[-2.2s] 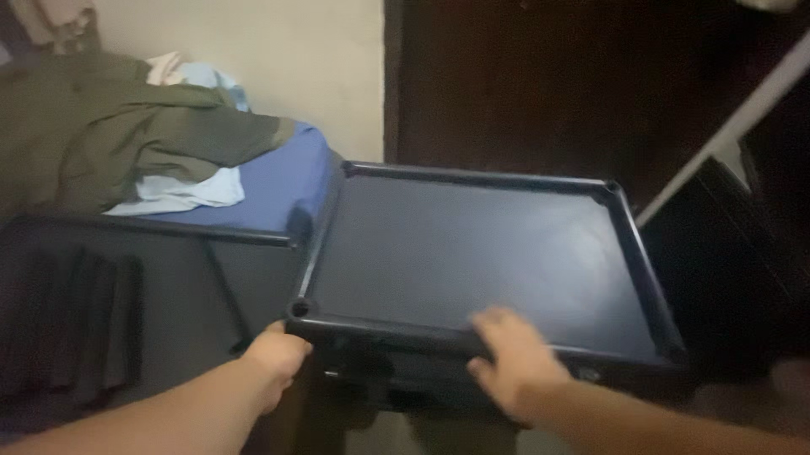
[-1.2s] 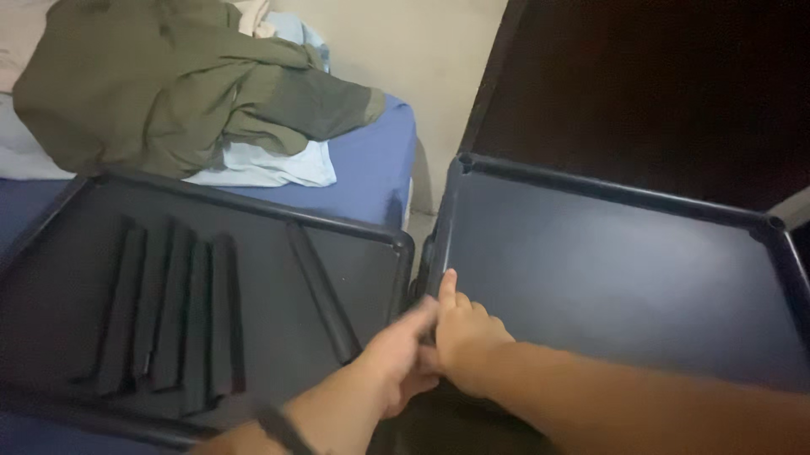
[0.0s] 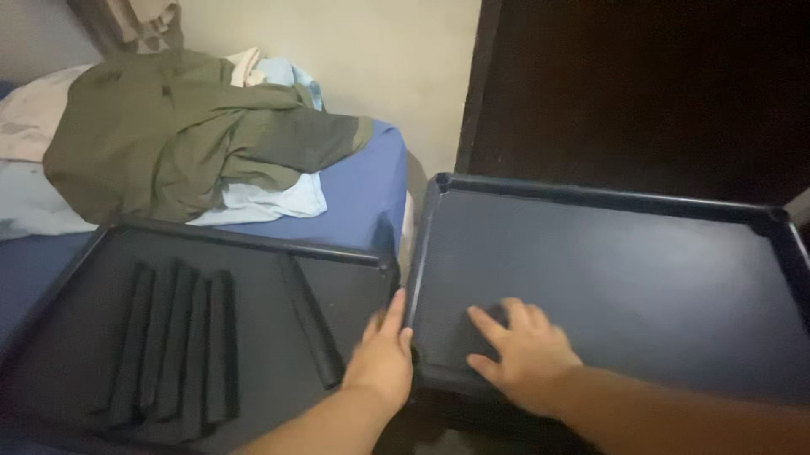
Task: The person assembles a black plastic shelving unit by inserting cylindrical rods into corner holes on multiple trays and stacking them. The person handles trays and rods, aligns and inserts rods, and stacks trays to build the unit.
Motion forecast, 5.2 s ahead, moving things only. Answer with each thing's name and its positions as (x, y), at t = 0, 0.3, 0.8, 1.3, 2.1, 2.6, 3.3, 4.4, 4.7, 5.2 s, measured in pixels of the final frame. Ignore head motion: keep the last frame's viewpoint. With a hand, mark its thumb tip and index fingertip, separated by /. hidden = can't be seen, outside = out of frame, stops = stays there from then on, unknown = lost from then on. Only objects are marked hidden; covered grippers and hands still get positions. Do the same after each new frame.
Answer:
black plastic tray: (607, 301) (609, 304) (596, 307) (577, 289) (546, 254) (540, 251) (534, 242) (584, 278) (585, 297) (598, 292)
left hand: (404, 330)/(397, 295) (400, 346)/(410, 294) (426, 263)/(399, 221) (440, 172)/(426, 198) (434, 172)/(427, 206) (436, 164)/(431, 192) (432, 167)/(424, 192) (461, 189)/(453, 167) (474, 196)/(473, 155) (594, 270)/(578, 242)
right hand: (468, 360)/(472, 307) (494, 372)/(490, 304) (479, 341)/(482, 264) (455, 204)/(460, 169) (445, 186)/(446, 187) (441, 166)/(457, 185) (441, 157)/(459, 186) (498, 200)/(511, 168) (591, 274)/(634, 251) (681, 269)/(722, 243)

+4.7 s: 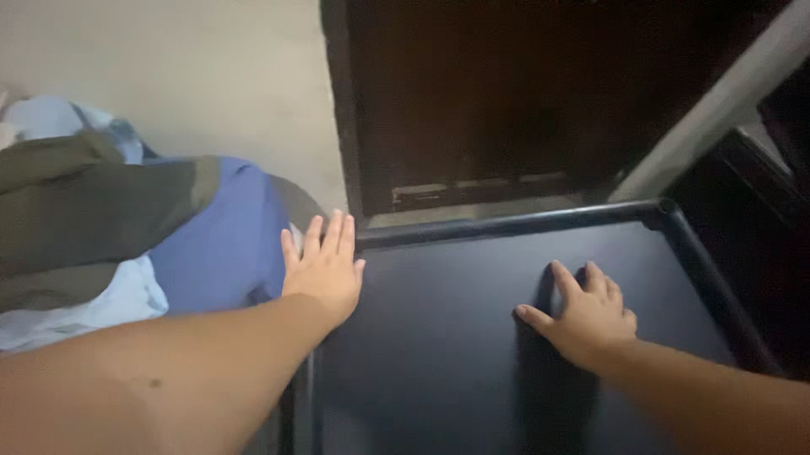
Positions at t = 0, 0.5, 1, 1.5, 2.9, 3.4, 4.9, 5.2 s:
black plastic tray: (519, 354) (531, 333) (532, 315) (568, 287) (550, 313) (546, 309) (548, 309) (495, 307)
left hand: (366, 259)/(351, 208) (522, 317)/(498, 280) (581, 263)/(568, 209) (673, 191)/(618, 211) (658, 204)/(625, 208) (646, 190)/(604, 211) (664, 241)/(634, 191) (683, 273)/(648, 212)
right hand: (520, 313)/(558, 268) (608, 279)/(641, 239) (664, 250)/(670, 263) (677, 258)/(675, 270) (664, 228)/(646, 222) (656, 201)/(631, 208) (641, 183)/(634, 214) (641, 181)/(636, 212)

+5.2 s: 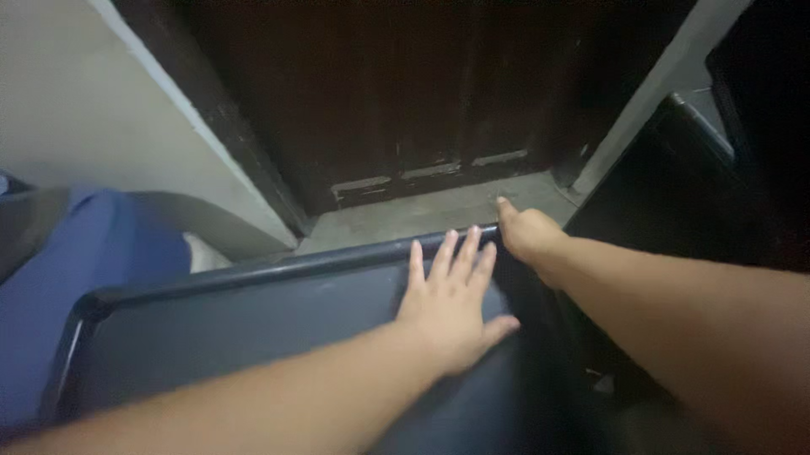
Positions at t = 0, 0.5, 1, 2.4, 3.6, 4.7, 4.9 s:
black plastic tray: (304, 373) (302, 380) (318, 395) (311, 426) (322, 443) outside outside
left hand: (515, 328)/(490, 248) (525, 419)/(494, 287) (527, 404)/(489, 282) outside outside outside outside
right hand: (504, 200)/(516, 231) (530, 247)/(533, 272) (571, 409)/(602, 444) (542, 433)/(612, 411) outside/(457, 445) outside outside

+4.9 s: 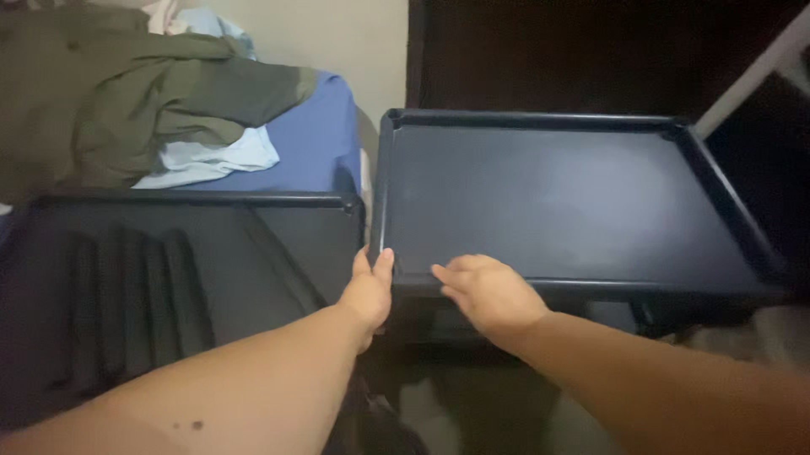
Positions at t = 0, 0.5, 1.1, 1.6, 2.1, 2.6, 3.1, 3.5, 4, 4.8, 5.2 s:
black plastic tray: (557, 202) (550, 202) (564, 202) (512, 185) stops
black cylindrical rod: (278, 259) (278, 259) (278, 259) (278, 259) (278, 259) (278, 259) (276, 251) (298, 226) (412, 152) (424, 110) (409, 71)
left hand: (386, 251)/(373, 245) (397, 253)/(355, 224) (428, 268)/(387, 227) (414, 360)/(396, 272) (348, 415)/(311, 349) (284, 404)/(251, 340) (254, 381)/(238, 333) (278, 300)/(254, 238) (394, 251)/(373, 176) (442, 151)/(405, 85) (420, 81)/(391, 63)
right hand: (451, 291)/(434, 268) (457, 284)/(451, 269) (452, 286)/(444, 268) (455, 334)/(447, 259) (393, 346)/(384, 281) (297, 353)/(284, 312) (290, 335)/(294, 301) (289, 251)/(314, 227) (415, 166)/(437, 146) (443, 111)/(439, 91) (406, 30)/(397, 12)

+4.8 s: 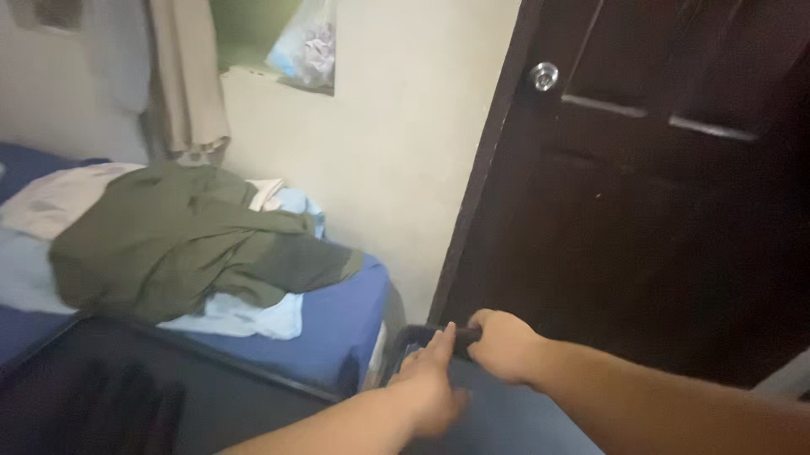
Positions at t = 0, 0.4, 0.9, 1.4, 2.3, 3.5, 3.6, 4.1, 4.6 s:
black cylindrical rod: (456, 337) (449, 296) (430, 295) (429, 292) (424, 264) stops
black cylindrical rod: (167, 417) hidden hidden hidden (172, 425) (299, 367) (324, 363) (460, 384) (626, 381)
left hand: (464, 401)/(445, 322) (457, 317)/(436, 289) (447, 286)/(431, 268) (445, 286)/(434, 279) (210, 453)/outside (317, 373)/(324, 401) (338, 365)/(349, 390) (418, 353)/(395, 363) (570, 363)/(566, 380)
right hand: (472, 353)/(473, 328) (455, 276)/(451, 257) (442, 267)/(443, 256) (441, 266)/(443, 254) (339, 356)/(338, 332) (338, 395)/(342, 407) (354, 391)/(356, 412) (505, 386)/(501, 420) (644, 380)/(642, 377)

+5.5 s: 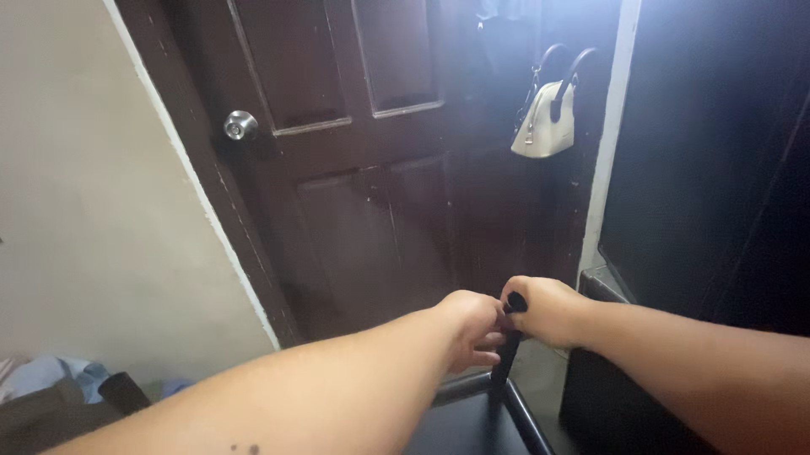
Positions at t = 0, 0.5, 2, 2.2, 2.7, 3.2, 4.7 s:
black cylindrical rod: (508, 341) (504, 351) (501, 356) (499, 359) (497, 357) (484, 364) hidden
left hand: (502, 306)/(514, 314) (505, 316)/(505, 288) (533, 345)/(515, 271) (529, 340)/(513, 270) (530, 343)/(512, 272) (433, 454)/(424, 355) outside
right hand: (510, 320)/(508, 308) (507, 321)/(507, 302) (527, 349)/(501, 331) (520, 349)/(499, 327) (515, 350)/(503, 324) (470, 316)/(468, 259) outside

